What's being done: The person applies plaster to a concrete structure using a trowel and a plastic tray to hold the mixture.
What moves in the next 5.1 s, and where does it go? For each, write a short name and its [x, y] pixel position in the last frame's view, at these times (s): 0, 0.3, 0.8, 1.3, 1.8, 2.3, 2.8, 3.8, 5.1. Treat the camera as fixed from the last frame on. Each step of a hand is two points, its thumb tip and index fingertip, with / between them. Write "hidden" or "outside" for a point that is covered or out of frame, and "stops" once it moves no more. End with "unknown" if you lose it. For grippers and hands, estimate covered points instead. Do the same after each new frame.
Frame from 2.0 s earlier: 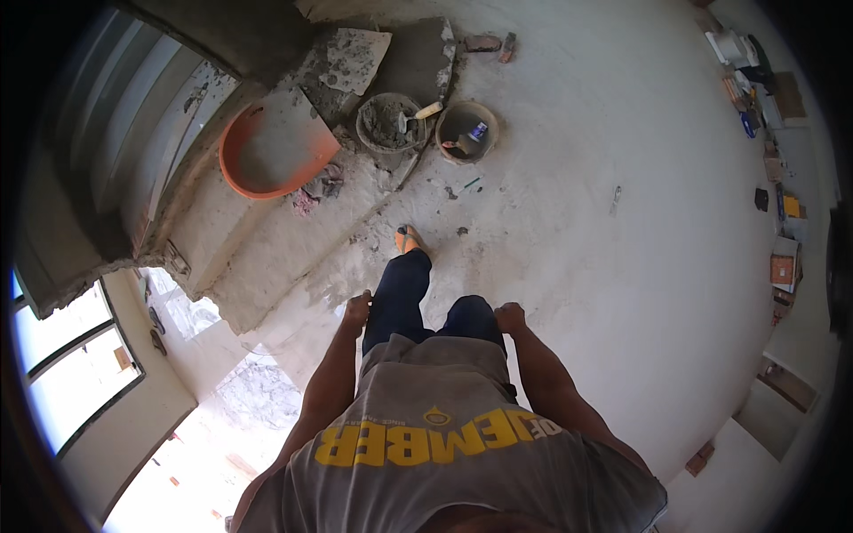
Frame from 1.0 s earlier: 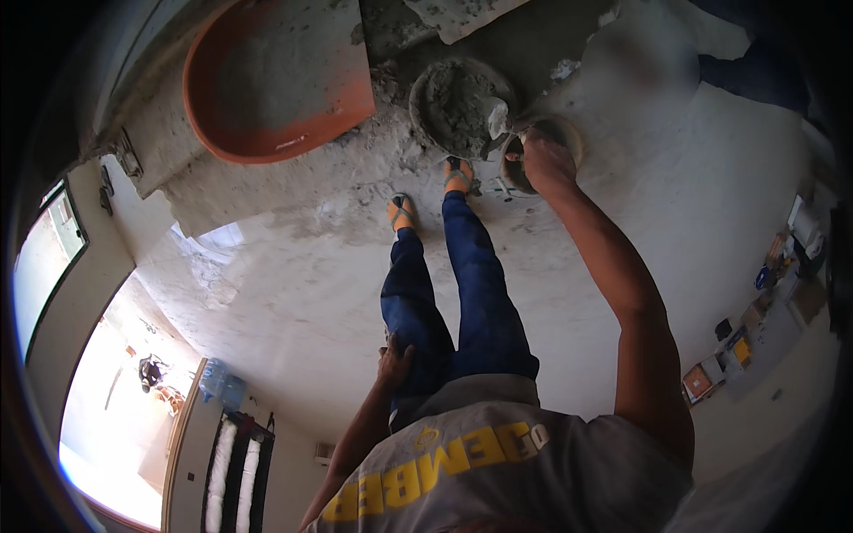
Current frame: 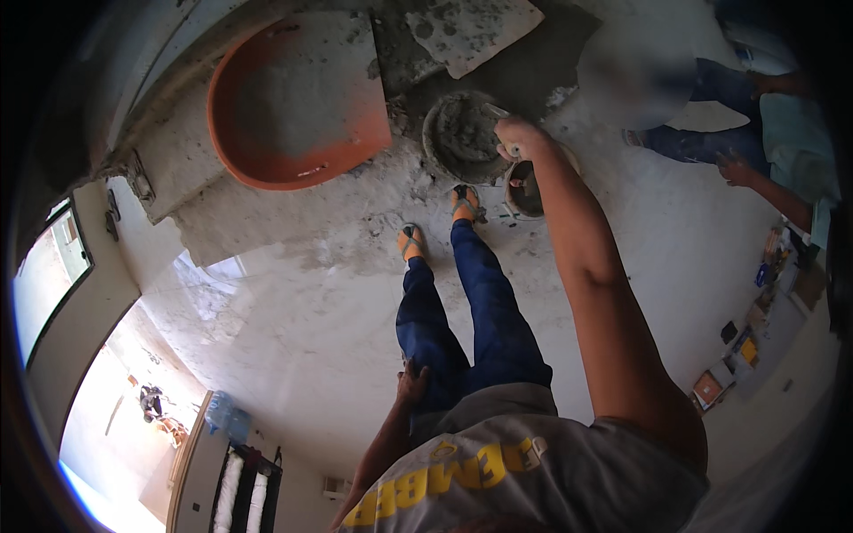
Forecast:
metal trowel with wooden handle: [501, 117] [453, 130] [490, 120] [483, 144] [490, 148] [450, 178] [451, 228] [357, 141] [310, 55]
orange scoop tray coated with grey cement: [300, 101] [300, 101] [300, 101] [300, 105] [284, 228] [297, 240] [309, 219] [302, 218] [302, 218]
left hand: [429, 367]/[408, 358] [431, 366]/[411, 358] [362, 266]/[358, 269] [304, 187]/[304, 178] [336, 294]/[334, 290] [343, 280]/[344, 274] [343, 249]/[363, 249] [444, 270]/[446, 254] [504, 198]/[506, 179]
right hand: [491, 130]/[492, 134] [454, 160]/[465, 146] [483, 156]/[495, 139] [493, 187]/[501, 172] [491, 194]/[498, 178] [465, 224]/[471, 215] [459, 267]/[469, 250] [380, 164]/[388, 143] [311, 74]/[324, 71]

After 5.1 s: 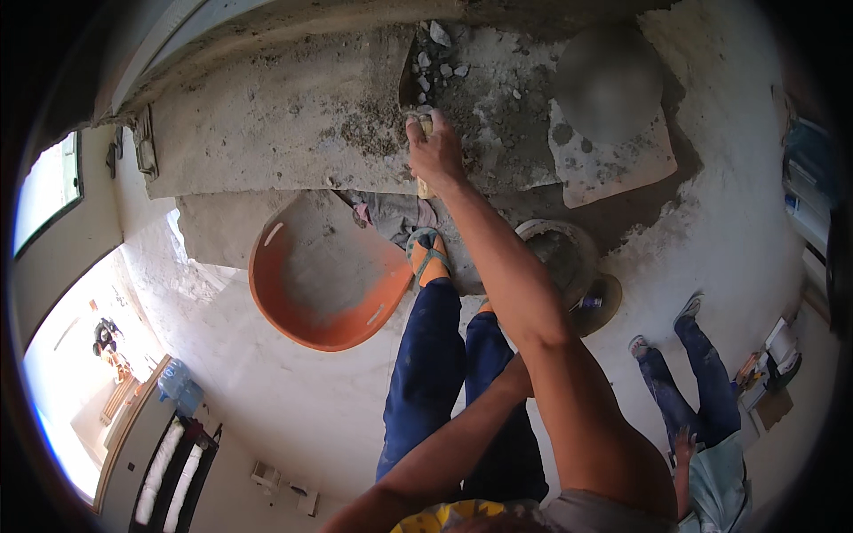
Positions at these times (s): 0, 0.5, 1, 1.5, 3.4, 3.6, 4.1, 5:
metal trowel with wooden handle: [411, 96] [422, 93] [488, 130] [536, 122] [606, 107] [639, 171] [548, 139] [572, 119]
mortar-stained paper sheet: [610, 149] [610, 149] [610, 149] [610, 149] [595, 134] [593, 142] [531, 120] [516, 138]
left hand: [572, 381]/[577, 352] [570, 383]/[574, 356] [555, 376]/[561, 370] [561, 378]/[556, 381] [551, 380]/[546, 384] [545, 389]/[543, 389] [562, 411]/[567, 396] [544, 400]/[541, 398]
right hand: [402, 123]/[416, 120] [421, 126]/[436, 124] [489, 163]/[492, 152] [550, 171]/[557, 151] [605, 174]/[617, 156] [600, 199]/[625, 188] [511, 188]/[533, 174] [576, 171]/[592, 155]

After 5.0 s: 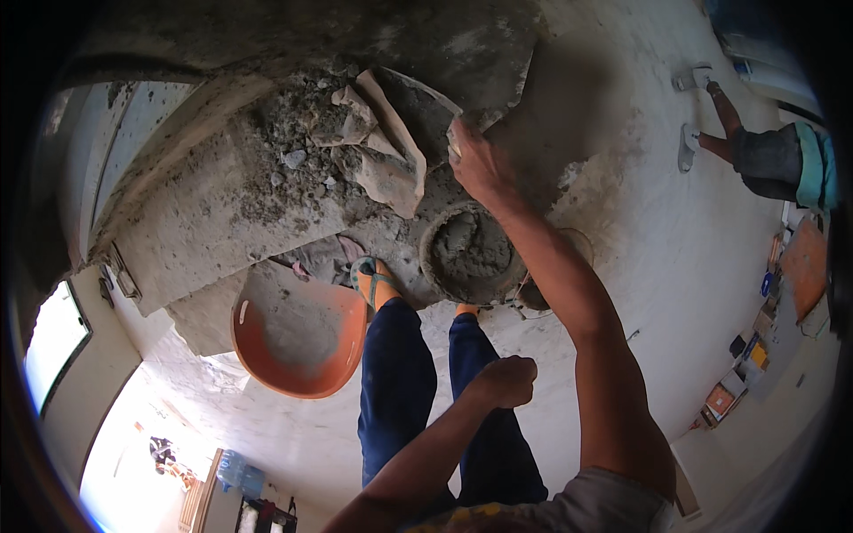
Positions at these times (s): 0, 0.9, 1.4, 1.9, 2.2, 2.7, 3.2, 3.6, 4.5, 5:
metal trowel with wooden handle: [429, 96] [545, 35] [546, 58] [487, 93] [480, 119] [368, 114] [389, 123] [436, 210] [585, 376] [609, 420]
left hand: [521, 387]/[520, 385] [521, 388]/[523, 384] [516, 392]/[519, 387] [514, 387]/[511, 390] [512, 392]/[514, 385] [512, 389]/[514, 387] [516, 387]/[520, 382] [514, 381]/[514, 378] [381, 456]/[387, 456] [472, 391]/[473, 378]
right hand: [459, 143]/[467, 119] [520, 85]/[535, 67] [519, 101]/[537, 84] [467, 145]/[484, 125] [445, 181]/[464, 161] [414, 173]/[417, 153] [427, 177]/[431, 155] [438, 269]/[449, 260] [574, 409]/[581, 389] [594, 445]/[599, 440]

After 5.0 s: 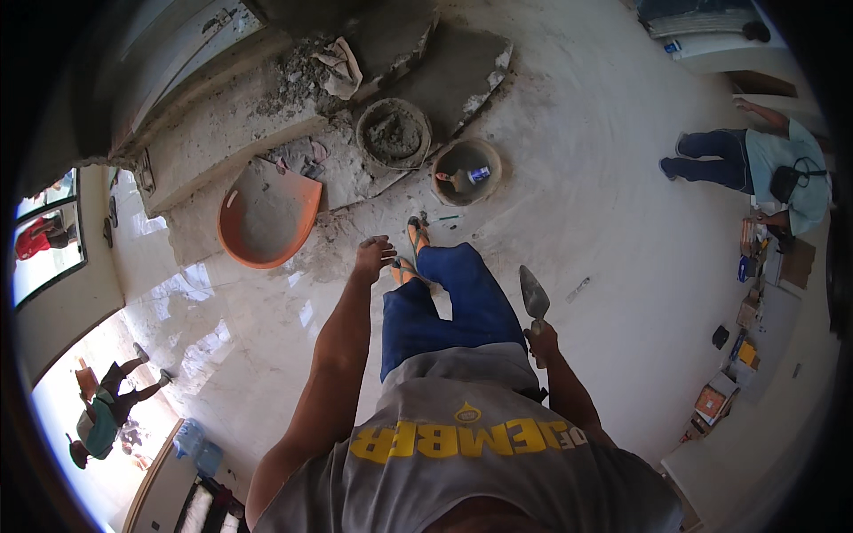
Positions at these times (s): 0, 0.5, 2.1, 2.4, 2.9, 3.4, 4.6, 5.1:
metal trowel with wooden handle: [534, 298] [602, 298] [632, 46] [629, 5] outside outside outside outside
bucket of wet mortar: [393, 135] [393, 135] [479, 76] [491, 35] outside outside outside outside
left hand: [382, 243]/[386, 238] [398, 173]/[404, 180] [491, 96]/[485, 102] [483, 45]/[483, 58] outside outside outside outside
right hand: [525, 329]/[531, 328] [601, 320]/[603, 324] [632, 59]/[634, 60] [627, 12]/[630, 16] outside outside outside outside

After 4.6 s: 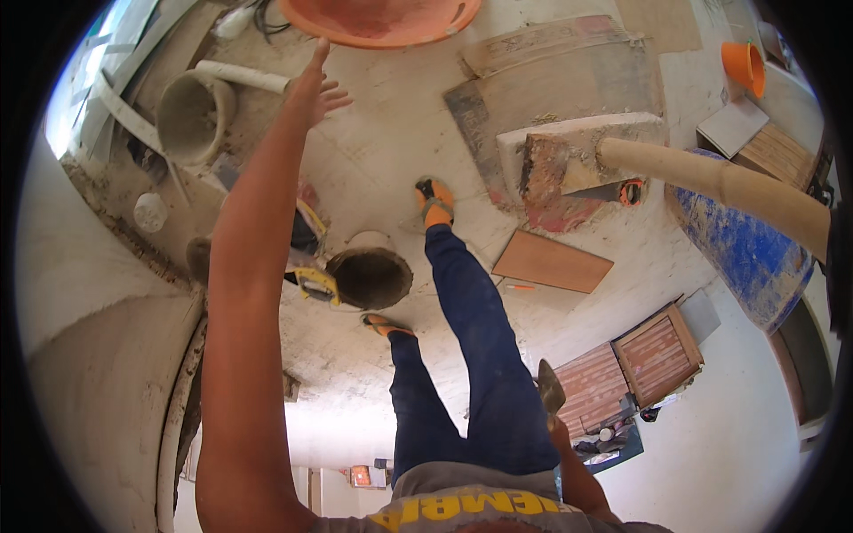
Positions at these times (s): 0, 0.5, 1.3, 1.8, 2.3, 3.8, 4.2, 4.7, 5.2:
metal trowel with wooden handle: [549, 389] [550, 388] [512, 330] [330, 410] [281, 422] [220, 440] [260, 449] [267, 446] [209, 411]
reddish-orange scoop tray with a damp patch: [380, 13] [401, 76] [375, 469] [379, 472] [360, 483] [222, 459] [191, 437] [187, 425] [189, 393]
left hand: [324, 49]/[320, 75] [356, 139]/[361, 132] [419, 469]/[415, 462] [412, 467]/[407, 459] [388, 485]/[386, 478] [241, 466]/[240, 463] [203, 441]/[200, 436] [194, 427]/[190, 420] [200, 403]/[195, 395]
right hand: [538, 421]/[546, 417] [533, 415]/[538, 414] [518, 355]/[528, 331] [358, 418]/[355, 409] [300, 429]/[298, 424] [229, 447]/[228, 440] [260, 452]/[266, 450] [265, 450]/[271, 448] [217, 420]/[220, 418]

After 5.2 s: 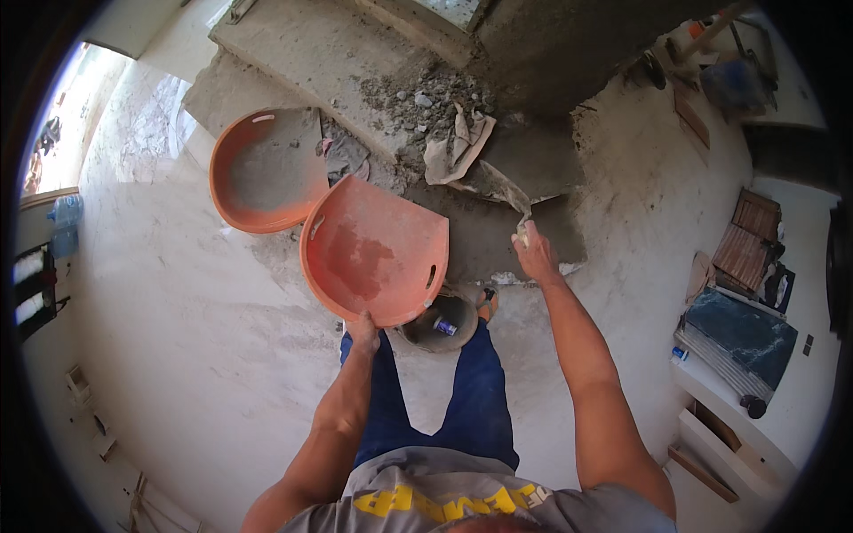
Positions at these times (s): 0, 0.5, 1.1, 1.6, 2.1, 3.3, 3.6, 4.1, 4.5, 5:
metal trowel with wooden handle: [512, 197] [485, 97] [442, 166] [509, 106] [493, 125] [394, 166] [449, 112] [451, 161] [478, 105] [425, 201]
reddish-orange scoop tray with a damp patch: [373, 252] [384, 225] [376, 223] [381, 226] [391, 233] [362, 213] [368, 223] [395, 235] [393, 233] [382, 232]
mortar-stained paper sheet: [457, 147] [457, 147] [428, 197] [430, 215] [436, 217] [395, 205] [401, 203] [430, 216] stops
left hand: [369, 311]/[355, 299] [377, 285]/[368, 274] [370, 279]/[364, 270] [375, 288]/[368, 279] [394, 297]/[387, 287] [352, 275]/[349, 266] [358, 288]/[352, 277] [392, 296]/[386, 287] [386, 295]/[379, 285] [376, 291]/[370, 281]
right hand: [515, 238]/[526, 228] [482, 107]/[488, 92] [446, 198]/[454, 187] [510, 137]/[519, 129] [496, 158]/[504, 151] [426, 193]/[424, 183] [457, 151]/[464, 143] [465, 194]/[470, 184] [470, 117]/[478, 110] [463, 212]/[459, 206]

